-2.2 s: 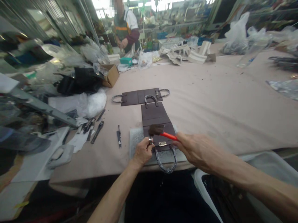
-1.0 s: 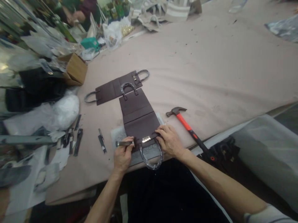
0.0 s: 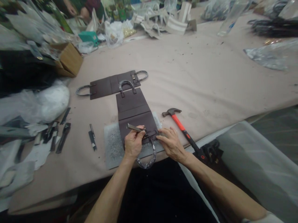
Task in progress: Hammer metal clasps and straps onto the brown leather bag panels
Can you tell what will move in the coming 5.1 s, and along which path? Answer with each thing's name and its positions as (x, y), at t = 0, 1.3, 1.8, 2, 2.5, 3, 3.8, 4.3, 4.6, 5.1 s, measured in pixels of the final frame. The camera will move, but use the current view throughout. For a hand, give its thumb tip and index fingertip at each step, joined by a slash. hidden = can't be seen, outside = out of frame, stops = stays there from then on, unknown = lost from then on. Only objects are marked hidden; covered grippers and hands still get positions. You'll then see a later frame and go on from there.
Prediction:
red and black claw hammer: (183, 130) (183, 130) (183, 130) (183, 130) (183, 130) (183, 130) (182, 128) (183, 136) (206, 124) (189, 145)
two-pronged metal punch: (136, 129) (143, 125) (140, 124) (139, 124) (143, 125) (148, 131) (149, 132) (153, 131) stops
left hand: (143, 130)/(143, 129) (148, 130)/(148, 128) (146, 128)/(144, 128) (146, 128)/(144, 127) (149, 130)/(148, 129) (151, 133)/(151, 132) (152, 134)/(152, 133) (153, 133)/(154, 132) stops
right hand: (162, 140)/(155, 138) (163, 139)/(154, 137) (152, 129)/(157, 128) (152, 129)/(156, 127) (161, 130)/(158, 129) (163, 139)/(161, 136) (183, 130)/(184, 127) (176, 130)/(178, 133) (194, 127)/(197, 135) (197, 145)/(204, 153)

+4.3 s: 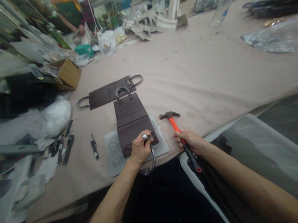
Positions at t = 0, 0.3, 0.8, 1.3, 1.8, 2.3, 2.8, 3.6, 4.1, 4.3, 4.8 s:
red and black claw hammer: (181, 138) (197, 125) (180, 147) (194, 140) (183, 125) (176, 122) stops
brown leather bag panel with handles: (133, 122) (132, 122) (132, 123) (132, 123) (133, 123) (132, 122) (132, 123) (136, 102) (134, 111) (133, 115) (132, 123)
two-pronged metal punch: (147, 138) (147, 137) (147, 139) (147, 137) (148, 138) (143, 136) (80, 154) hidden hidden hidden (69, 174)
left hand: (150, 138)/(151, 137) (150, 138)/(152, 136) (150, 138)/(152, 136) (150, 138)/(153, 137) (151, 139)/(152, 136) (146, 134)/(147, 133) (87, 154)/(86, 162) unknown
right hand: (174, 132)/(175, 135) (185, 132)/(190, 139) (186, 152)/(195, 159) (187, 149)/(195, 157) (178, 127)/(184, 134) (153, 141)/(149, 131) (153, 141)/(148, 133) unknown

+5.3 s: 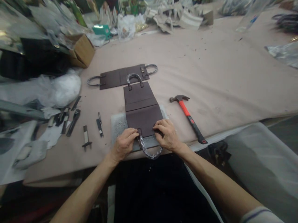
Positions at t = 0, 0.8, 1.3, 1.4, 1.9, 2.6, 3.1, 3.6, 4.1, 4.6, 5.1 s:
flat dark steel chisel: (100, 128) (100, 128) (99, 128) (97, 127) (115, 122) (134, 127) stops
left hand: (133, 137)/(140, 135) (99, 131)/(102, 130) (103, 129)/(98, 129) (101, 130)/(96, 131) (121, 124)/(118, 120) (139, 128)/(137, 126) (138, 127)/(137, 126) (138, 128)/(137, 126) (139, 127)/(138, 126) stops

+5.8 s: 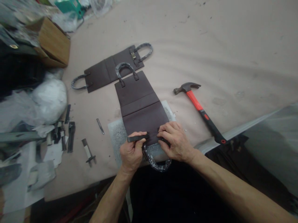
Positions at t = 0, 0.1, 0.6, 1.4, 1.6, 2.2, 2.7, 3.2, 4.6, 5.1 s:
red and black claw hammer: (200, 109) (200, 109) (200, 109) (200, 109) (200, 109) (201, 111) (210, 120) hidden (196, 121) (196, 121)
flat dark steel chisel: (138, 138) (138, 138) (138, 138) (139, 135) (140, 136) (144, 136) (144, 135) (146, 134) (137, 137) (141, 136)
left hand: (142, 137)/(143, 135) (142, 137)/(143, 135) (143, 137)/(144, 136) (143, 136)/(144, 134) (144, 136)/(145, 134) (146, 138)/(148, 135) (148, 138)/(149, 135) (148, 137)/(149, 135) (141, 137)/(142, 134) (145, 135)/(147, 133)
right hand: (160, 140)/(158, 138) (160, 139)/(158, 138) (160, 140)/(159, 138) (167, 140)/(164, 136) (178, 134)/(176, 131) (203, 125)/(205, 121) (205, 134)/(209, 142) (269, 209)/(263, 194) (158, 139)/(155, 125) (158, 139)/(155, 124)

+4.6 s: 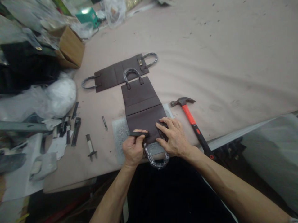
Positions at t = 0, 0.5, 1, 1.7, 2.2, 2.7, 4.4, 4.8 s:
red and black claw hammer: (193, 123) (193, 123) (193, 123) (193, 123) (199, 125) outside (191, 119) (191, 119)
flat dark steel chisel: (139, 134) (143, 133) (145, 134) (148, 132) (151, 132) (151, 130) hidden hidden
left hand: (143, 135)/(144, 132) (147, 133)/(148, 132) (148, 134)/(149, 132) (151, 134)/(152, 132) (152, 134)/(154, 131) (152, 134)/(154, 131) (104, 121)/(102, 126) (109, 117)/(106, 120)
right hand: (158, 138)/(156, 125) (158, 138)/(156, 124) (158, 138)/(156, 124) (180, 130)/(181, 120) (193, 121)/(194, 131) (261, 172)/(243, 168) (156, 137)/(154, 124) (156, 140)/(154, 125)

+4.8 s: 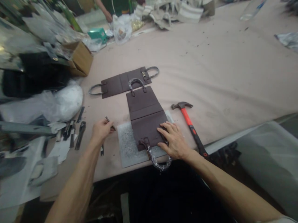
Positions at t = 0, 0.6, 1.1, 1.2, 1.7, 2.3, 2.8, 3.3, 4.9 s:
red and black claw hammer: (190, 125) (190, 125) (190, 125) (190, 125) (190, 125) (198, 126) (260, 144) (195, 132) (182, 109)
thin round metal hole punch: (110, 123) (147, 134) (149, 134) (149, 134) (153, 136) (154, 136) (154, 136) (154, 137) (102, 137)
left hand: (115, 121)/(112, 124) (148, 133)/(150, 135) (149, 133)/(150, 135) (149, 133)/(150, 135) (153, 136)/(154, 136) (154, 136)/(157, 135) (154, 136)/(156, 136) (154, 136)/(156, 135) (158, 169)/(163, 168)
right hand: (159, 143)/(157, 129) (159, 143)/(157, 129) (159, 143)/(157, 129) (160, 143)/(158, 129) (171, 133)/(171, 125) (194, 123)/(193, 134) (228, 152)/(217, 151) (192, 130)/(195, 138) unknown

